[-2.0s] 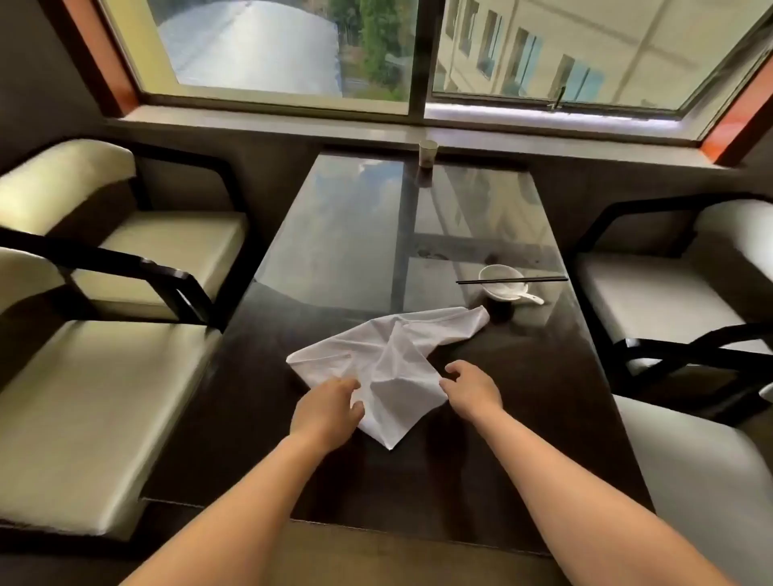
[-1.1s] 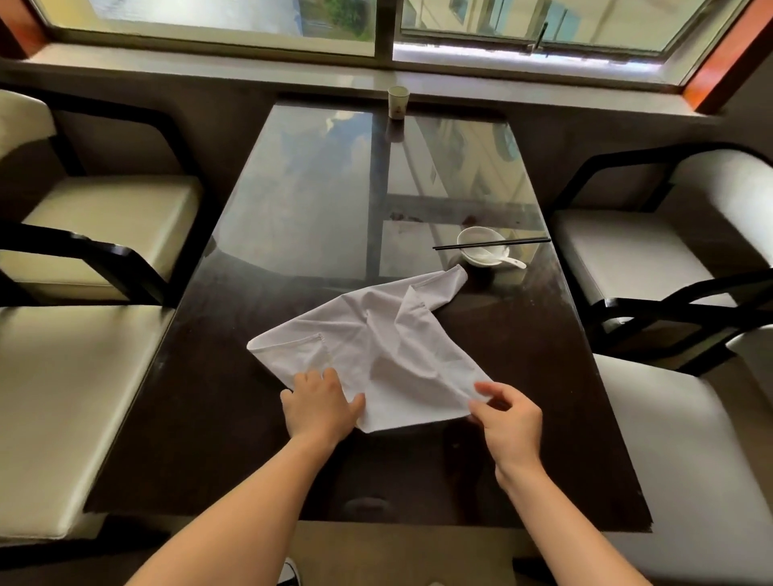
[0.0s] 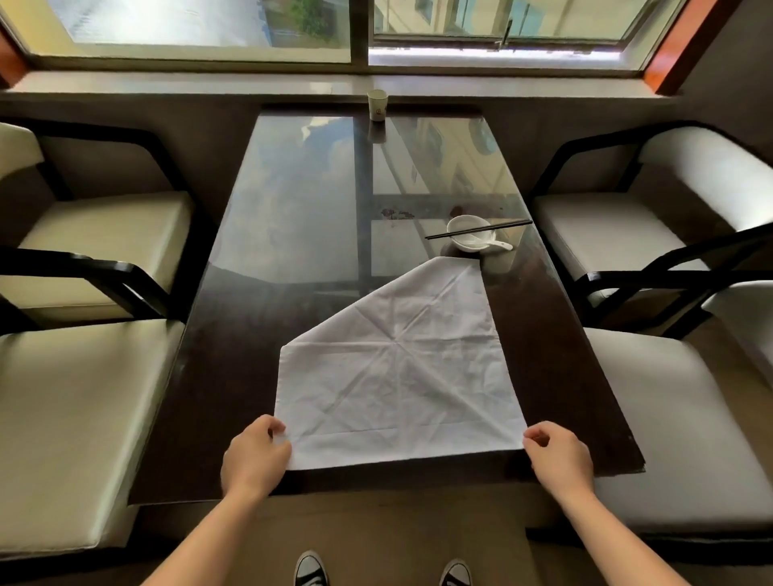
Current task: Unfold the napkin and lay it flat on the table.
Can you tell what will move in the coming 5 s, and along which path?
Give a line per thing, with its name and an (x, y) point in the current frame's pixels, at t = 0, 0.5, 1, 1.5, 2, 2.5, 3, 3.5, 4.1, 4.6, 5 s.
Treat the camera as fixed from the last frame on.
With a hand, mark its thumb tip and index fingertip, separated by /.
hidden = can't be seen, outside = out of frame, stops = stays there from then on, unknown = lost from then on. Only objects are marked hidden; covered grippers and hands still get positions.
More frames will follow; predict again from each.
white cloth napkin: (397, 366) (399, 363) (404, 356) (393, 359) (394, 353) (392, 344) stops
left hand: (280, 439)/(282, 426) (287, 338)/(275, 347) (307, 329)/(297, 301) (267, 316)/(285, 338) (299, 306)/(293, 299) (293, 254)/(303, 265) (309, 259)/(305, 248) (289, 266)/(283, 259) (353, 370)/(345, 333) (307, 432)/(278, 397) (284, 449)/(252, 425)
right hand: (527, 438)/(522, 438) (502, 371)/(501, 365) (469, 340)/(464, 335) (466, 345)/(464, 341) (462, 345)/(463, 339) (461, 348)/(463, 339) (462, 345)/(464, 337) (464, 341)/(463, 336) (434, 363)/(434, 331) (490, 411)/(501, 378) (504, 416)/(518, 393)

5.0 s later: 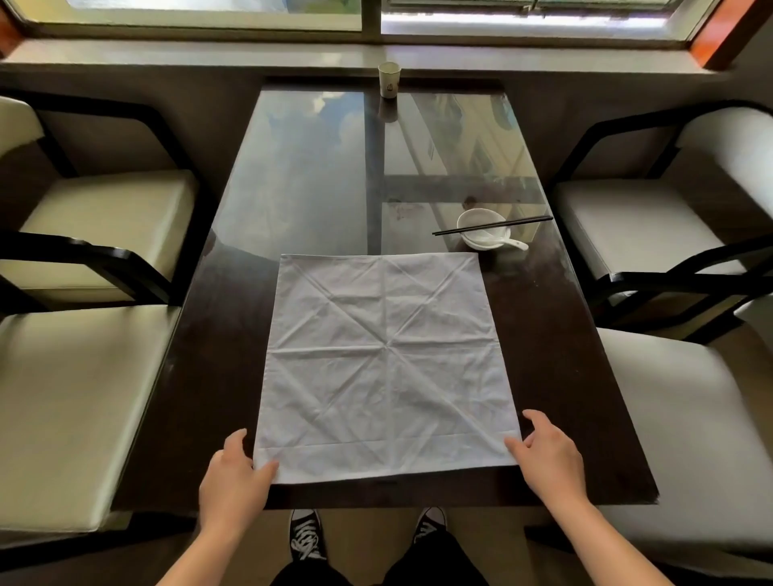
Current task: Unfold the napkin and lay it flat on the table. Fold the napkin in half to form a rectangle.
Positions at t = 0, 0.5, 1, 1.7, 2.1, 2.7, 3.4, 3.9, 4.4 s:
white cloth napkin: (388, 356) (392, 361) (393, 360) (393, 361) (392, 363) (391, 377) (391, 356) (391, 342) (387, 321)
left hand: (272, 460)/(241, 432) (259, 471)/(249, 457) (279, 455)/(286, 403) (281, 446)/(247, 440) (266, 446)/(266, 457) (247, 480)/(258, 471) (256, 406)/(259, 398) (272, 329)/(271, 327) (281, 283)/(277, 281)
right hand: (508, 436)/(524, 411) (531, 457)/(529, 436) (392, 433)/(406, 375) (525, 456)/(545, 445) (518, 454)/(525, 462) (540, 479)/(535, 470) (533, 413)/(532, 403) (508, 330)/(508, 328) (488, 271)/(489, 273)

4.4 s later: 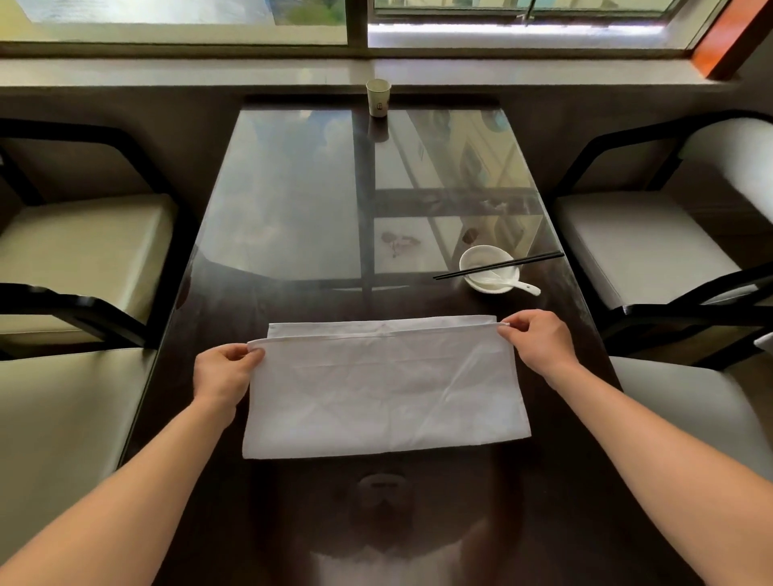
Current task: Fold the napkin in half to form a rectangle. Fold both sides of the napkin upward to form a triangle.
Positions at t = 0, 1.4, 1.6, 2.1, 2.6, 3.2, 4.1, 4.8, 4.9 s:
white cloth napkin: (386, 389) (388, 377) (387, 376) (386, 373) (386, 378) (385, 380) (387, 383) (372, 376) (370, 375)
left hand: (263, 348)/(259, 346) (290, 349)/(279, 329) (331, 377)/(319, 343) (342, 397)/(326, 357) (337, 418)/(317, 377) (392, 455)/(383, 408) (427, 471)/(419, 435) (418, 420)/(393, 385) (406, 403)/(401, 391)
right hand: (499, 326)/(500, 327) (493, 311)/(496, 307) (445, 358)/(448, 330) (342, 466)/(344, 399) (450, 466)/(467, 402) (513, 419)/(528, 420) (515, 380)/(512, 378) (432, 321)/(429, 316) (426, 320)/(424, 315)

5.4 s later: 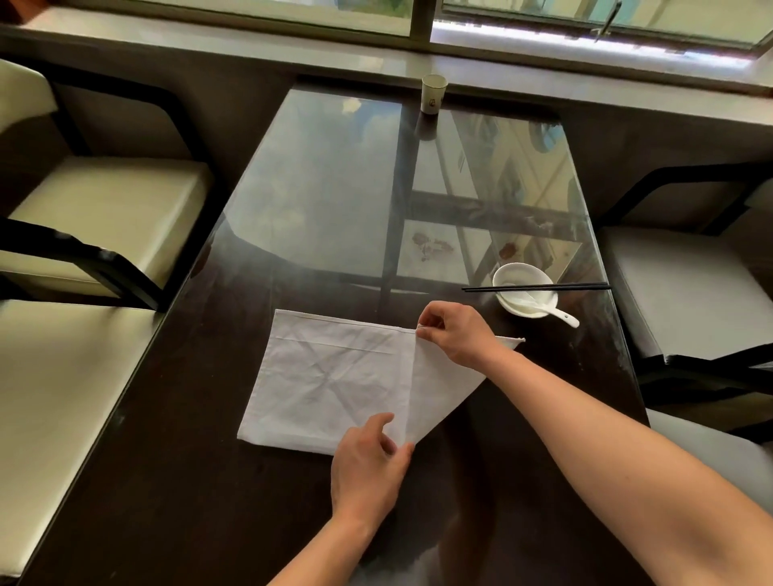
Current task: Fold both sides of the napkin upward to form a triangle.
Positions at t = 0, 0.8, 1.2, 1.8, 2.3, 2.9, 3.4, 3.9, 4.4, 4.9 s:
left hand: (412, 436)/(395, 409) (400, 462)/(402, 433) (407, 470)/(406, 435) (408, 473)/(407, 432) (407, 476)/(407, 434) (407, 488)/(403, 439) (342, 498)/(331, 453) (269, 404)/(237, 401) (264, 414)/(232, 404) (256, 401)/(246, 391)
right hand: (417, 331)/(421, 330) (400, 328)/(404, 328) (398, 329)/(407, 328) (426, 431)/(430, 386) (458, 393)/(481, 349) (466, 385)/(476, 345) (420, 422)/(424, 378) (388, 467)/(398, 409) (397, 462)/(414, 401) (366, 472)/(378, 431)

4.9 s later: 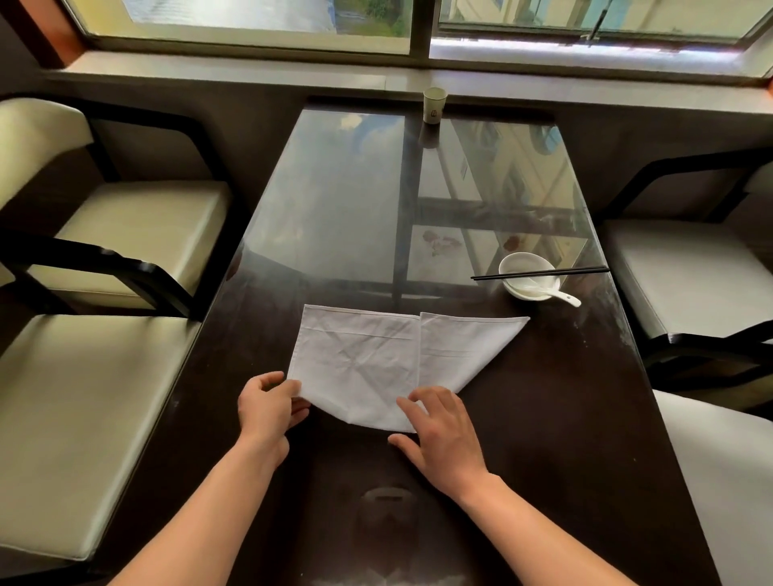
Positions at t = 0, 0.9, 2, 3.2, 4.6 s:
white cloth napkin: (396, 362) (414, 362) (417, 363) (411, 365) (410, 368)
left hand: (293, 382)/(284, 374) (368, 314)/(375, 312) (409, 316)/(417, 322) (329, 320)/(329, 296) (399, 371)/(405, 335)
right hand: (394, 441)/(403, 404) (393, 413)/(397, 413) (404, 389)/(415, 395) (397, 406)/(398, 410) (392, 479)/(401, 439)

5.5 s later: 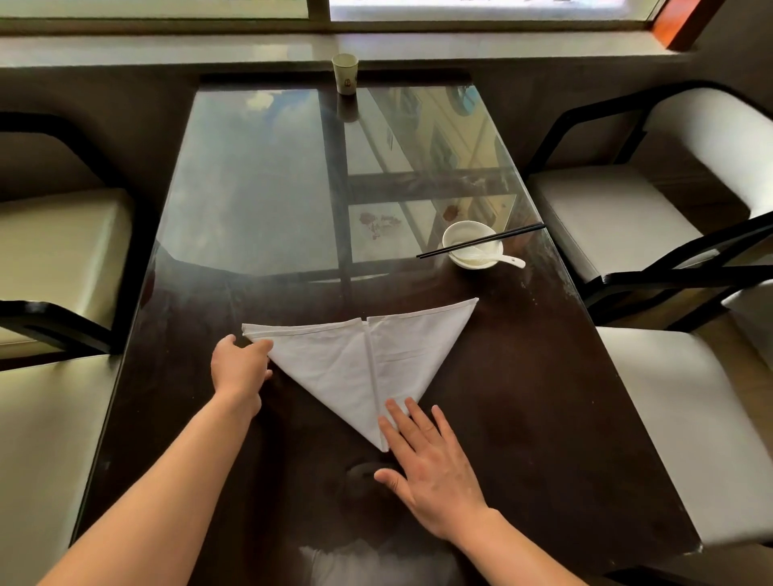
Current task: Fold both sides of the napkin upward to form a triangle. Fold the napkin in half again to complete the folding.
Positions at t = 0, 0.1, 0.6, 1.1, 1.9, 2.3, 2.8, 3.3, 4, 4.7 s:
white cloth napkin: (371, 362) (372, 363) (371, 363) (371, 363) (373, 367) (376, 365) (389, 351) (401, 339) (412, 339) (415, 338)
left hand: (267, 342)/(229, 336) (269, 340)/(250, 344) (294, 356)/(282, 352) (318, 362)/(299, 345) (348, 386)/(334, 367) (358, 412)/(353, 391) (380, 418)/(369, 388) (385, 417)/(400, 405) (395, 426)/(405, 404) (389, 416)/(399, 405)
right hand: (378, 468)/(384, 417) (394, 447)/(403, 401) (410, 439)/(413, 397) (385, 368)/(389, 352) (295, 297)/(305, 312) (325, 287)/(332, 299) (368, 282)/(368, 286) (412, 280)/(414, 281) (464, 304)/(463, 307) (475, 303)/(481, 320)

